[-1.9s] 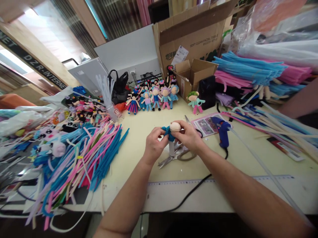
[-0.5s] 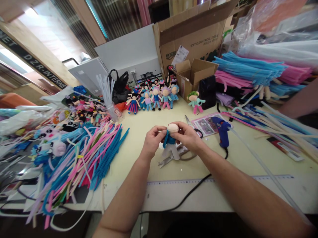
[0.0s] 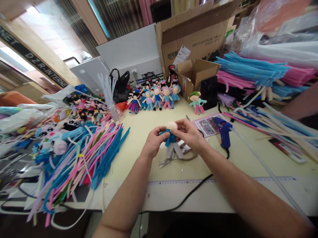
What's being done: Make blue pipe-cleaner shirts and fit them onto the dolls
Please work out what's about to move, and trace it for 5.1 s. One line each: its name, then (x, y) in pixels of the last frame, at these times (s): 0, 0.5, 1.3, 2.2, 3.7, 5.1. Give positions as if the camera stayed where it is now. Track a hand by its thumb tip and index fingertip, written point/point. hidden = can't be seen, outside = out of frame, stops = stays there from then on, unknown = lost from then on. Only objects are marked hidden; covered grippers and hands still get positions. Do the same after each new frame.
left hand: (171, 134)/(168, 130) (174, 136)/(172, 135) (168, 133)/(169, 131) (171, 136)/(167, 122) (171, 136)/(172, 134) (170, 136)/(167, 137)
right hand: (172, 132)/(174, 126) (172, 130)/(170, 127) (173, 131)/(175, 134) (174, 130)/(176, 131) (173, 135)/(176, 136) (171, 136)/(173, 135)

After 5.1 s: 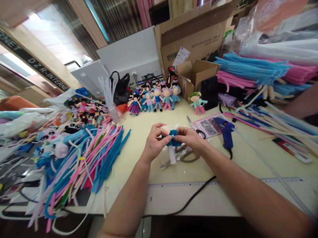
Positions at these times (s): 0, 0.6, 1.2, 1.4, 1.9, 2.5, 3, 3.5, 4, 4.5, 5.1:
left hand: (171, 137)/(168, 138) (170, 138)/(168, 140) (170, 137)/(170, 137) (172, 138)/(166, 127) (175, 139)/(170, 130) (176, 139)/(170, 131) (174, 142)/(171, 133) (174, 141)/(168, 134) (169, 141)/(164, 132) (169, 146)/(166, 134) (170, 142)/(166, 132)
right hand: (172, 138)/(175, 136) (172, 139)/(175, 138) (173, 138)/(176, 137) (172, 139)/(176, 138) (172, 138)/(176, 137) (173, 138)/(177, 138) (173, 138)/(178, 138) (173, 137)/(177, 137) (176, 131)/(174, 130) (174, 138)/(174, 136) (173, 137)/(172, 136)

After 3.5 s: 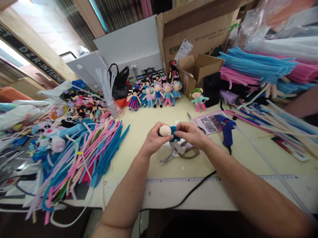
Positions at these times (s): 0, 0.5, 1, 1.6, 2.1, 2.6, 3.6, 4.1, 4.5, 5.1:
doll with blue shirt and white legs: (172, 136) (169, 133) (171, 138) (171, 136) (172, 139) (173, 139) (172, 144) (174, 146) (176, 143) (177, 142)
left hand: (174, 137)/(168, 130) (169, 137)/(164, 128) (169, 142)/(166, 130) (170, 138)/(166, 128) (170, 135)/(171, 127) (169, 133)/(172, 132) (171, 144)/(170, 134) (173, 145)/(172, 138) (171, 142)/(173, 137) (172, 139)/(174, 137)
right hand: (174, 133)/(177, 134) (177, 127)/(175, 127) (174, 134)/(174, 133) (174, 133)/(173, 132) (174, 135)/(176, 133) (172, 134)/(177, 131) (173, 141)/(175, 139) (174, 141)/(174, 139) (176, 139)/(175, 137) (177, 137)/(176, 136)

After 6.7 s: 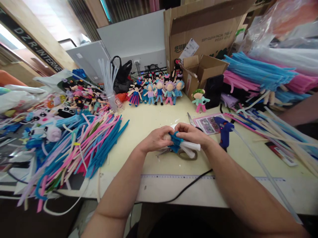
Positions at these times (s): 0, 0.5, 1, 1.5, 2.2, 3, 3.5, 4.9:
doll with blue shirt and white legs: (176, 141) (169, 139) (168, 133) (170, 132) (171, 135) (172, 136) (172, 137) (175, 137)
left hand: (173, 143)/(175, 136) (172, 134)/(172, 125) (168, 130)/(167, 122) (166, 129)/(164, 125) (165, 131)/(165, 131) (168, 131)/(167, 127) (167, 132)/(164, 126) (170, 134)/(170, 131)
right hand: (176, 136)/(176, 133) (172, 137)/(175, 131) (170, 132)/(175, 127) (168, 129)/(171, 125) (171, 134)/(170, 125) (170, 134)/(171, 127) (170, 136)/(169, 127) (173, 134)/(174, 128)

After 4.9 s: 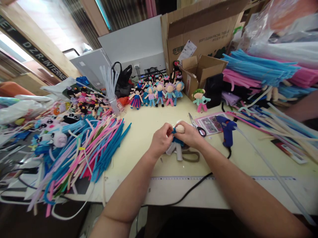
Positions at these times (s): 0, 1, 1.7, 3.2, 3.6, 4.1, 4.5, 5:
doll with blue shirt and white legs: (177, 138) (177, 134) (174, 131) (166, 128) (167, 128) (168, 129) (170, 133) (170, 132)
left hand: (171, 135)/(172, 132) (174, 129)/(165, 129) (172, 127)/(171, 128) (164, 121)/(171, 126) (168, 122)/(172, 126) (165, 121)/(169, 136) (177, 131)/(175, 129) (177, 133)/(174, 128)
right hand: (175, 135)/(175, 129) (176, 129)/(177, 122) (175, 128)/(174, 125) (171, 133)/(171, 123) (171, 134)/(169, 137) (178, 124)/(175, 123) (177, 127)/(178, 128) (177, 131)/(176, 128)

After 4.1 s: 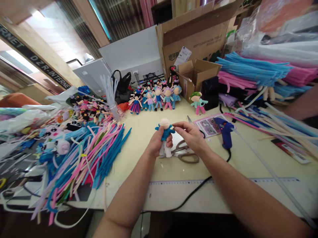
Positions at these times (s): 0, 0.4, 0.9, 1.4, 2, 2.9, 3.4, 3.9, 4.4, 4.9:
left hand: (162, 125)/(168, 140) (175, 135)/(174, 133) (176, 137)/(173, 132) (175, 135)/(173, 133) (174, 134)/(167, 132) (172, 132)/(165, 131) (174, 134)/(167, 130) (167, 132)/(164, 126) (166, 130)/(166, 126) (172, 136)/(172, 130)
right hand: (176, 128)/(173, 127) (175, 131)/(176, 132) (175, 135)/(175, 132) (175, 134)/(176, 132) (176, 132)/(177, 132) (174, 134)/(175, 131) (176, 133)/(174, 131) (174, 131)/(174, 130) (176, 132)/(175, 131) (174, 133)/(178, 133)

